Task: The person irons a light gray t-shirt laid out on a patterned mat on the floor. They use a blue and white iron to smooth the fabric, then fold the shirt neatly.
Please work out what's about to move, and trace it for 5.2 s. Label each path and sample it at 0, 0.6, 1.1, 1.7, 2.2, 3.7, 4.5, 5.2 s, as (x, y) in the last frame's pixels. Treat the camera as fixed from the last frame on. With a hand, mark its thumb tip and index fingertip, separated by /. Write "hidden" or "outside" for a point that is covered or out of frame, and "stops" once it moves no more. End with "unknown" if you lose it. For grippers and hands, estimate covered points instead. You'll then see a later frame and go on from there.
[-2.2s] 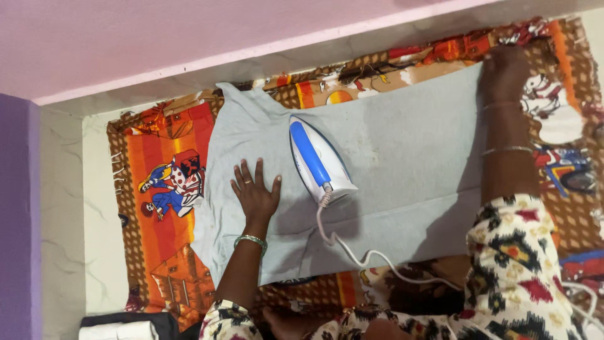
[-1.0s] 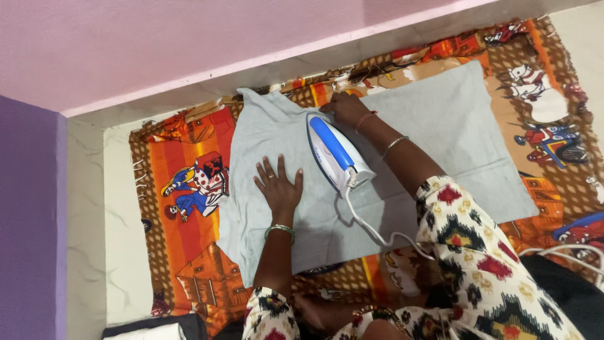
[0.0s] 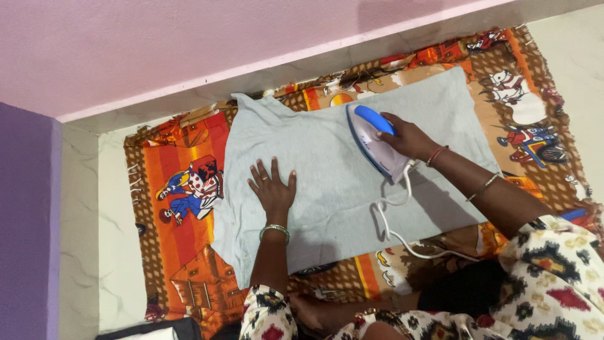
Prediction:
blue and white iron: (377, 140) (359, 132) (344, 125) (372, 135) (425, 120) (389, 138) stops
right hand: (376, 135)/(380, 112) (366, 133)/(357, 113) (344, 124)/(343, 107) (369, 123)/(385, 113) (426, 103)/(445, 101) (384, 115)/(387, 117) (471, 133)/(482, 119) (457, 98)/(473, 82)

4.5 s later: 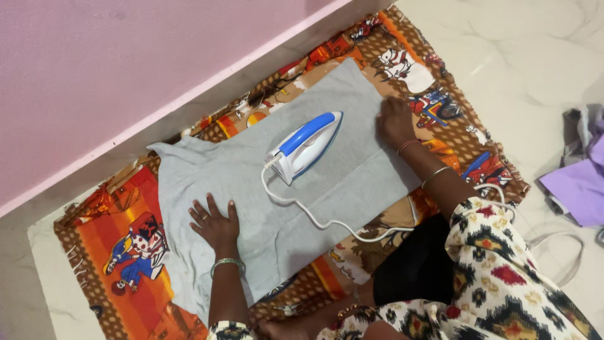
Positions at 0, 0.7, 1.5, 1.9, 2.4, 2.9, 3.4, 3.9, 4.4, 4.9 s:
blue and white iron: (305, 144) (305, 144) (325, 138) (333, 133) (337, 116) (334, 110) (326, 111) (326, 101) (333, 99) (340, 117)
left hand: (233, 202)/(207, 193) (232, 204)/(207, 195) (260, 230)/(238, 220) (258, 228)/(235, 218) (257, 228)/(234, 217) (258, 226)/(235, 216) (258, 227)/(235, 216) stops
right hand: (375, 118)/(379, 104) (353, 92)/(360, 75) (293, 159)/(292, 139) (313, 136)/(323, 124) (320, 111)/(337, 89) (321, 112)/(324, 93) (310, 114)/(336, 81) (311, 98)/(339, 68) (319, 94)/(346, 70) (329, 110)/(355, 86)

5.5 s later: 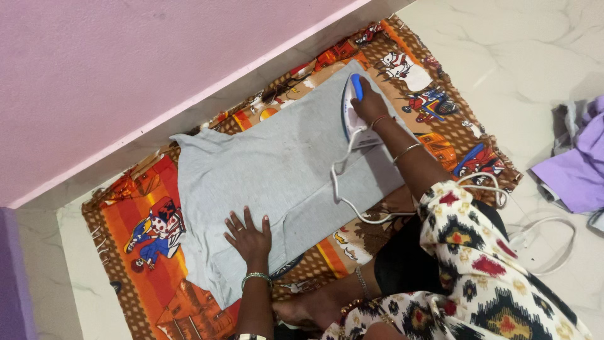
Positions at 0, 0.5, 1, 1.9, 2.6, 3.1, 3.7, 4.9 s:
blue and white iron: (358, 110) (362, 108) (328, 121) (316, 135) (290, 149) (279, 151) (276, 150) (296, 164)
right hand: (353, 101)/(362, 77) (357, 98)/(360, 72) (323, 114)/(324, 91) (310, 127)/(315, 104) (286, 144)/(290, 120) (274, 149)/(272, 125) (271, 149)/(266, 126) (294, 165)/(281, 148)

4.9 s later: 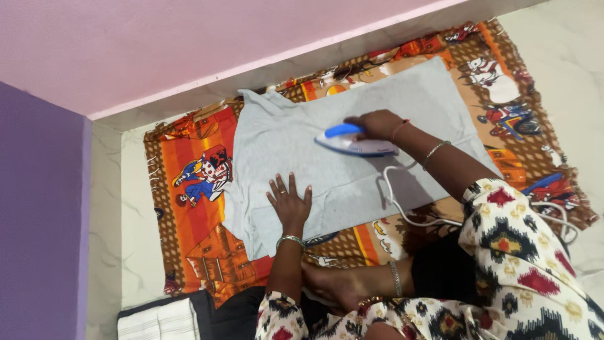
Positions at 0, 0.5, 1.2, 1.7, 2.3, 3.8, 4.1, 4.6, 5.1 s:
blue and white iron: (356, 141) (351, 137) (335, 124) (329, 123) (333, 125) (493, 91) (545, 55) (539, 84) (541, 92)
right hand: (354, 141)/(346, 121) (352, 136)/(342, 118) (336, 120)/(334, 101) (329, 119)/(330, 101) (332, 123)/(333, 105) (505, 77)/(522, 71) (551, 67)/(575, 58) (534, 103)/(557, 94) (497, 159)/(499, 158)

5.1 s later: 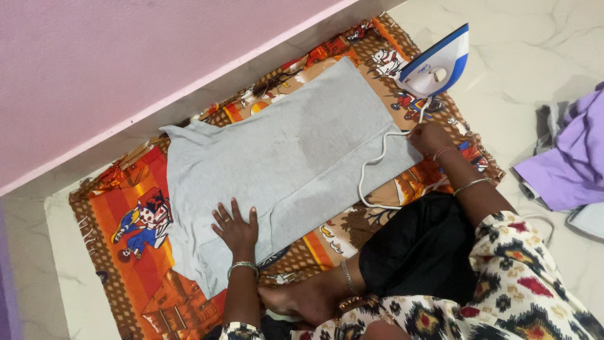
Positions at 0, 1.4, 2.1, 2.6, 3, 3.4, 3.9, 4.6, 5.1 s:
light gray t-shirt: (286, 173) (285, 175) (289, 168) (289, 168) (285, 165) (287, 167) (295, 182) stops
left hand: (254, 210)/(232, 199) (259, 253)/(255, 246) (308, 205)/(292, 186) (204, 174)/(193, 172) (163, 154)/(146, 154) (152, 158)/(148, 157) (188, 217)/(181, 219) (205, 244)/(198, 235) (216, 228)/(205, 224)
right hand: (412, 135)/(414, 134) (378, 136)/(379, 134) (336, 187)/(328, 172) (334, 91)/(333, 83) (335, 62)/(331, 56) (347, 70)/(344, 66) (364, 105)/(359, 104) (375, 111)/(367, 104) (364, 109)/(367, 112)

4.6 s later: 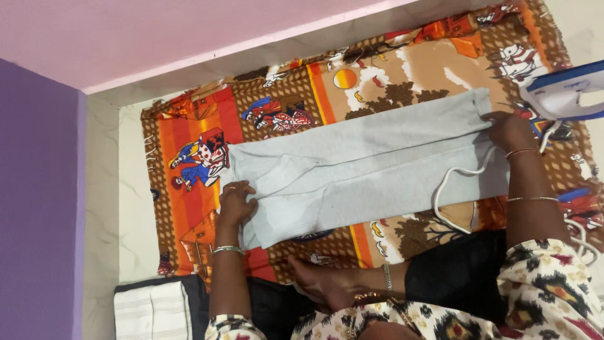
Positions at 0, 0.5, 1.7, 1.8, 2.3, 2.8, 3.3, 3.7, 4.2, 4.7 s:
light gray t-shirt: (364, 170) (362, 166) (366, 176) (366, 175) (358, 180) (351, 174) (352, 171) (354, 171) stops
left hand: (253, 199)/(249, 188) (269, 189)/(259, 181) (244, 169)/(233, 173) (245, 168)/(238, 175) (247, 160)/(237, 145) (240, 160)/(231, 146) (318, 183)/(318, 174) (348, 184)/(348, 172) (335, 182)/(337, 177) (356, 173)/(362, 169)
right hand: (490, 127)/(483, 115) (477, 121)/(480, 125) (491, 135)/(488, 130) (493, 136)/(490, 129) (502, 125)/(507, 114) (495, 102)/(505, 104) (474, 158)/(473, 140) (482, 146)/(476, 147) (491, 147)/(486, 145) (404, 169)/(403, 156)

